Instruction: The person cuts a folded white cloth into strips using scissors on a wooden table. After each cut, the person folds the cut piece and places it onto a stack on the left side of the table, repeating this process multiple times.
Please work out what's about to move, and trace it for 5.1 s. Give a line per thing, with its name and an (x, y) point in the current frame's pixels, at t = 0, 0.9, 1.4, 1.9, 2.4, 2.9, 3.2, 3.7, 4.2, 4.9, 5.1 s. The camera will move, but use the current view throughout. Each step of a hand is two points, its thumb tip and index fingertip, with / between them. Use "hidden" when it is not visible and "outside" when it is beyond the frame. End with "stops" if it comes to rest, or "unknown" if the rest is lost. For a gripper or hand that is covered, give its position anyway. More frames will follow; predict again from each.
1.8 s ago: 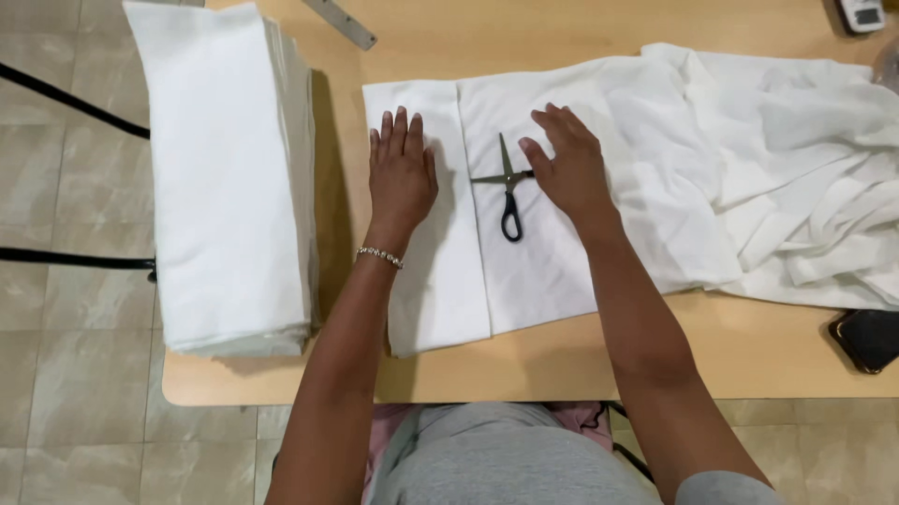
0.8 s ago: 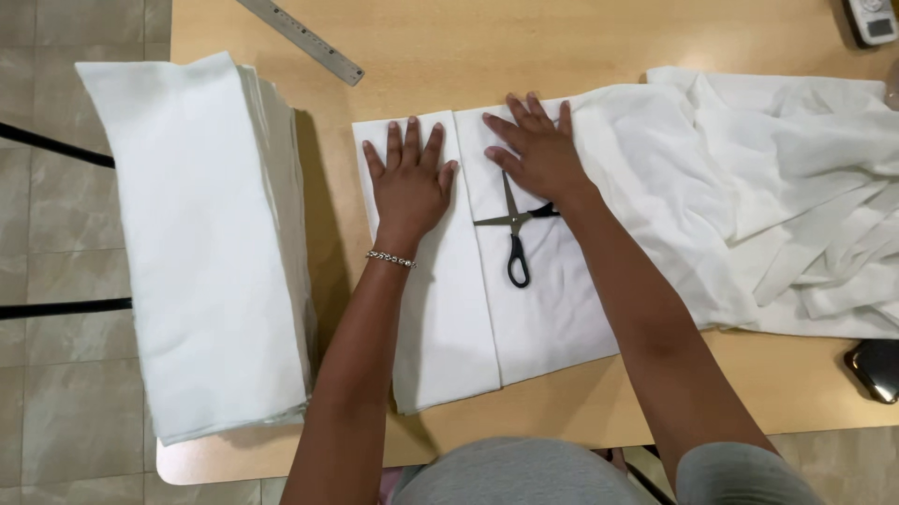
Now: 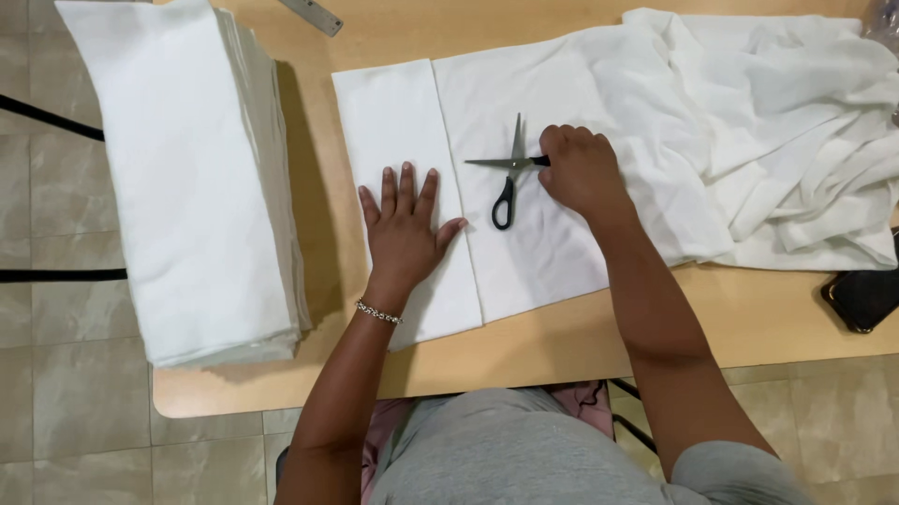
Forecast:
black-handled scissors: (515, 164) (477, 325) (524, 366) (507, 389) (498, 369) (496, 358) (495, 358) (498, 363) (498, 362) (495, 351) (492, 347)
folded white cloth strip: (410, 199) (410, 199) (410, 199) (410, 199) (410, 199) (410, 199) (410, 199) (410, 199) (417, 222) stops
left hand: (464, 218)/(432, 173) (490, 327)/(508, 325) (535, 376)/(544, 379) (468, 332)/(471, 321) (468, 325)/(471, 315) (474, 327)/(475, 324) (473, 327)/(475, 325) (473, 346)/(469, 344) (471, 311)/(472, 332) (465, 312)/(480, 332) (464, 314)/(479, 331)
right hand: (552, 171)/(553, 157) (482, 385)/(491, 373) (502, 416)/(505, 392) (503, 418)/(503, 433) (491, 403)/(489, 406) (485, 380)/(491, 401) (483, 379)/(490, 403) (486, 388)/(495, 417) (488, 386)/(493, 414) (478, 375)/(491, 405) (478, 368)/(489, 401)

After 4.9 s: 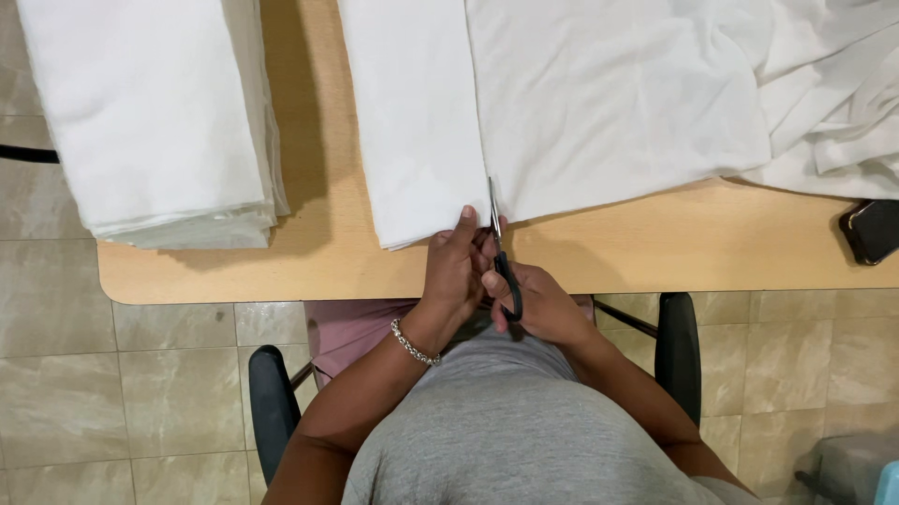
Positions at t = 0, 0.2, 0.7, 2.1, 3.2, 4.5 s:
black-handled scissors: (500, 247) (498, 242) (498, 230) (495, 202) (493, 172) (486, 129)
folded white cloth strip: (419, 98) (417, 94) (414, 87) (414, 89) (410, 85) (400, 80)
left hand: (472, 200)/(485, 224) (470, 203)/(484, 224) (474, 202)/(487, 233) (474, 208)/(493, 244) (472, 208)/(494, 232) (464, 195)/(475, 239)
right hand: (480, 272)/(489, 306) (481, 263)/(488, 301) (479, 249)/(488, 294) (475, 212)/(487, 250) (476, 180)/(487, 221) (471, 133)/(483, 187)

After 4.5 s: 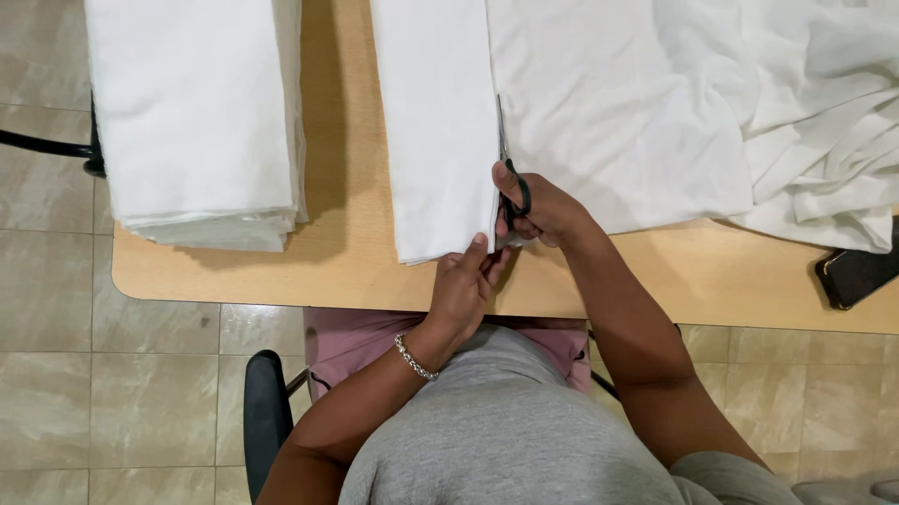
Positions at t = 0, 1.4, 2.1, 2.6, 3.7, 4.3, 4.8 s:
black-handled scissors: (504, 157) (505, 139) (506, 123) (506, 117) (502, 103) (502, 79) (501, 64)
left hand: (485, 215)/(492, 257) (485, 229)/(489, 271) (483, 227)/(484, 269) (483, 233)/(496, 258) (532, 272)/(538, 235) stops
right hand: (491, 159)/(496, 210) (491, 138)/(501, 182) (490, 124)/(499, 169) (486, 116)/(497, 161) (477, 108)/(495, 150) (483, 79)/(493, 130) (484, 61)/(492, 115)

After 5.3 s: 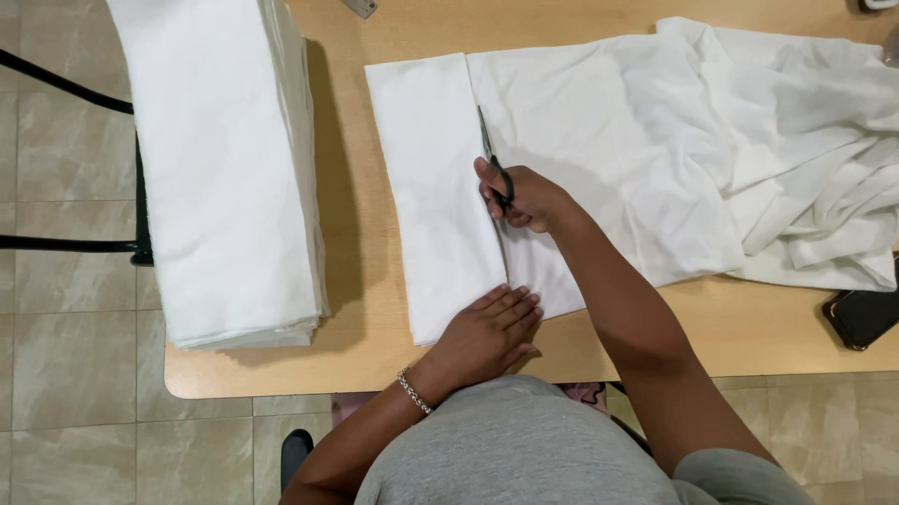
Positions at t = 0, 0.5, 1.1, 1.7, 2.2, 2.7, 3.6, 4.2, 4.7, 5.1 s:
black-handled scissors: (492, 154) (488, 143) (485, 126) (481, 111) (478, 96) (474, 86) (469, 78) (610, 147) (606, 169) (606, 169)
left hand: (539, 346)/(541, 312) (539, 346)/(542, 312) (537, 344)/(541, 312) (537, 344)/(541, 311) (536, 344)/(541, 311) (536, 346)/(540, 312) (533, 348)/(538, 308) (534, 350)/(539, 315) (494, 334)/(494, 320) (452, 297)/(399, 255)
right hand: (474, 155)/(488, 196) (468, 144)/(486, 186) (465, 128)/(483, 169) (461, 111)/(479, 154) (457, 95)/(475, 140) (451, 84)/(473, 129) (442, 81)/(479, 116) (612, 203)/(643, 118) (484, 109)/(486, 74) (407, 102)/(412, 86)

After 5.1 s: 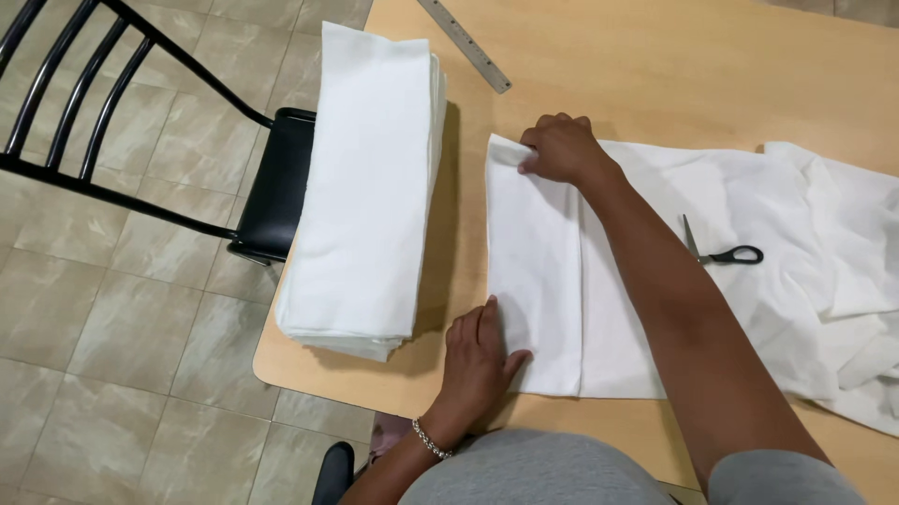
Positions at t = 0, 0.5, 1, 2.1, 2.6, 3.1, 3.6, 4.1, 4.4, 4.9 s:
folded white cloth strip: (534, 267) (601, 262) (401, 195) (387, 302) (630, 331) (825, 354) (618, 277) (618, 272) (621, 273) (591, 271)
large white cloth: (766, 274) (766, 274) (766, 274) (766, 274) (766, 274) (766, 274) (766, 274) (766, 274) (766, 274) (819, 307)
left hand: (528, 351)/(490, 299) (514, 368)/(496, 346) (339, 364)/(333, 316) (352, 320)/(294, 298) (712, 504)/(755, 446) (692, 455)/(685, 447) (615, 368)/(611, 364) (614, 373)/(617, 362) (615, 373)/(609, 363) (570, 370)/(570, 355)
right hand: (523, 168)/(529, 155) (633, 203)/(639, 168) outside (497, 315)/(470, 318) unknown

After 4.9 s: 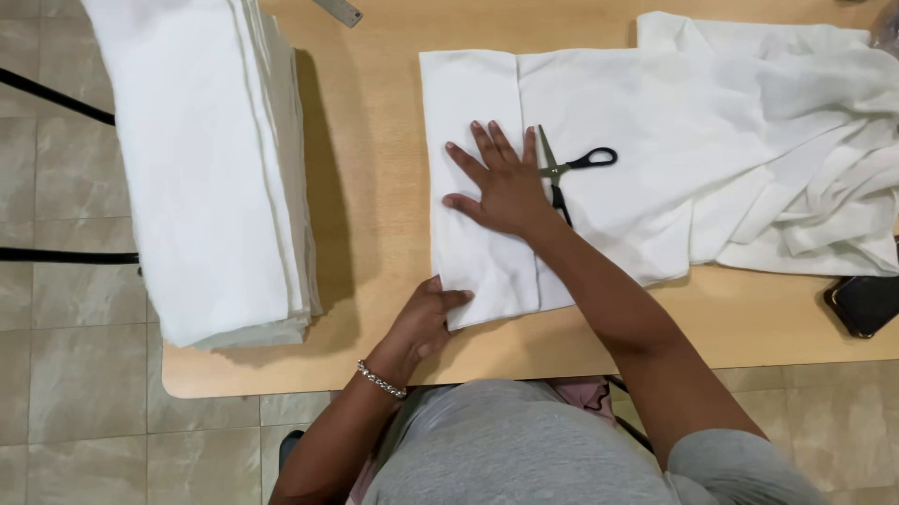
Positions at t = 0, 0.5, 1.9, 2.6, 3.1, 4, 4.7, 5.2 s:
folded white cloth strip: (480, 189) (444, 197) stops
large white cloth: (674, 161) (626, 173) (660, 168) (686, 164) (681, 165) (670, 168) (670, 168) (671, 180)
left hand: (479, 293)/(480, 278) (423, 317)/(422, 304) (503, 240)/(477, 183) (503, 142)/(481, 103) (514, 142)/(483, 97) (510, 222)/(487, 175) (500, 236)/(494, 192) (512, 241)/(497, 190)
right hand: (443, 199)/(449, 147) (409, 207)/(417, 153) (552, 194)/(545, 168) (541, 74)/(533, 63) (499, 29)/(496, 33) outside (508, 299)/(506, 259) (564, 321)/(556, 310)

